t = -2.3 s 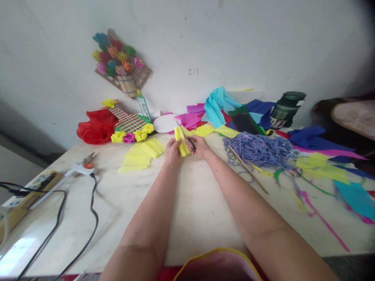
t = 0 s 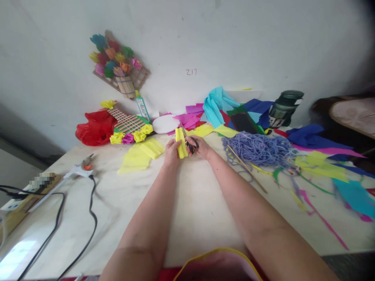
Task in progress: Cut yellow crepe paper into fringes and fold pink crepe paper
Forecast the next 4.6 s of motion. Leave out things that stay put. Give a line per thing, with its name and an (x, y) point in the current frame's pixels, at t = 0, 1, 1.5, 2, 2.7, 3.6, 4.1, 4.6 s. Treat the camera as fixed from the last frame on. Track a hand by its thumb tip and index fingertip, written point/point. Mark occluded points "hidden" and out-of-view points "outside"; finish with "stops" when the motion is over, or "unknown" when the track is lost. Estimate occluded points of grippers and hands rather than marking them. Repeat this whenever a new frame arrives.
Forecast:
black-handled scissors: (189, 142) (186, 137) (187, 138) (198, 137) hidden hidden hidden hidden
long yellow crepe paper strip: (184, 145) (184, 145) (184, 140) (190, 139) (201, 131) stops
small yellow crepe paper sheet: (180, 140) (179, 141) (172, 140) (173, 140) (180, 139) (185, 144) (186, 143) (185, 141)
left hand: (182, 141)/(179, 143) (182, 141)/(178, 143) (174, 138)/(172, 142) (172, 136)/(173, 141) (176, 137)/(178, 142) (180, 138)/(180, 138) (181, 139)/(179, 139) (177, 137)/(179, 139)
right hand: (186, 138)/(188, 143) (183, 140)/(184, 140) (189, 138)/(185, 142) (195, 141)/(199, 141) (187, 137)/(188, 144) (191, 142)/(194, 145) (193, 141)/(196, 144) (191, 139)/(191, 142)

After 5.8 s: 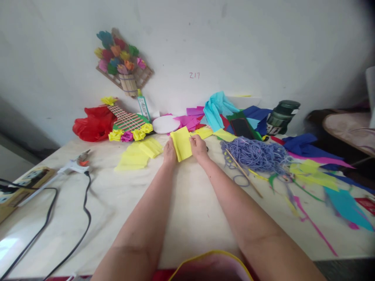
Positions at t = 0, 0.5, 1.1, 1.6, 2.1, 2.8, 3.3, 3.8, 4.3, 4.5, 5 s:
small yellow crepe paper sheet: (182, 144) (183, 144) (179, 141) (176, 139) (176, 138) (180, 143) (183, 139) (180, 138) (150, 143) (148, 146) (136, 154)
small yellow crepe paper sheet: hidden hidden hidden hidden hidden hidden (187, 150) (192, 130) (192, 134) stops
left hand: (174, 136)/(179, 138) (181, 141)/(181, 139) (171, 138)/(173, 138) (167, 138)/(168, 138) unknown
right hand: (191, 138)/(190, 140) (194, 138)/(193, 139) (193, 136)/(192, 140) (193, 142)/(190, 138) (192, 142)/(191, 137) (190, 148)/(184, 139) (195, 140)/(190, 137) (197, 139)/(195, 135) (198, 140)/(196, 136) stops

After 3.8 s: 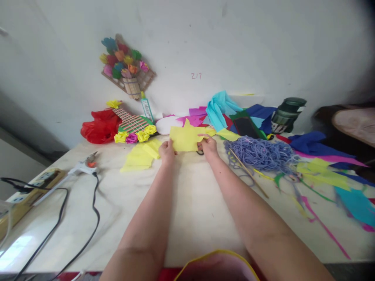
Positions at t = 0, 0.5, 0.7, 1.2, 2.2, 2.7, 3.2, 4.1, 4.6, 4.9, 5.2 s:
black-handled scissors: (200, 150) (200, 150) (200, 150) (200, 150) (197, 143) (197, 143) (212, 138) (215, 144) stops
long yellow crepe paper strip: (206, 131) (206, 131) (206, 131) (206, 131) (206, 131) (206, 131) (206, 131) (198, 137) (192, 137) stops
small yellow crepe paper sheet: (183, 139) (154, 144) (152, 147) (141, 156) stops
small yellow crepe paper sheet: (195, 130) (195, 134) (196, 134) (195, 134) (175, 139) (174, 139) (172, 138) (171, 137) (148, 152) stops
left hand: (170, 139)/(173, 144) (143, 147)/(144, 148) (140, 149)/(139, 150) (164, 136)/(164, 138) (168, 141)/(170, 144) (167, 141)/(169, 145) (165, 141)/(166, 146) (164, 141)/(167, 143) (172, 141)/(178, 139) stops
right hand: (200, 139)/(198, 135) (201, 140)/(199, 136) (202, 140)/(199, 136) (202, 142)/(198, 136) (199, 149)/(199, 144) (201, 149)/(197, 142) (213, 145)/(210, 141) (196, 143)/(193, 142) (196, 141)/(193, 142) (192, 145)/(188, 145) (186, 149)/(184, 149)

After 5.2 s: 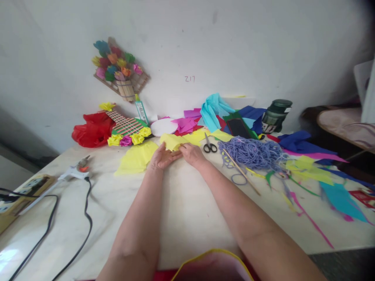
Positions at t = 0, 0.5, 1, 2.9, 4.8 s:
left hand: (166, 142)/(175, 141) (165, 142)/(172, 140) (166, 145)/(166, 141) (169, 147)/(169, 148) unknown
right hand: (181, 151)/(179, 150) (179, 154)/(172, 152) (181, 151)/(179, 148) (216, 139)/(214, 138) (178, 154)/(174, 150)

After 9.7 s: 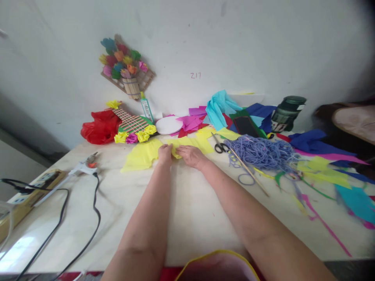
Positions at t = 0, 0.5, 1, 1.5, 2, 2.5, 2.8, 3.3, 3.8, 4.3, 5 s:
right hand: (182, 155)/(175, 154) (181, 155)/(174, 154) (180, 155)/(174, 154) (180, 157)/(174, 154) (182, 155)/(181, 148) (182, 155)/(187, 145) (183, 153)/(187, 143) (176, 156)/(174, 150) (179, 154)/(179, 148) stops

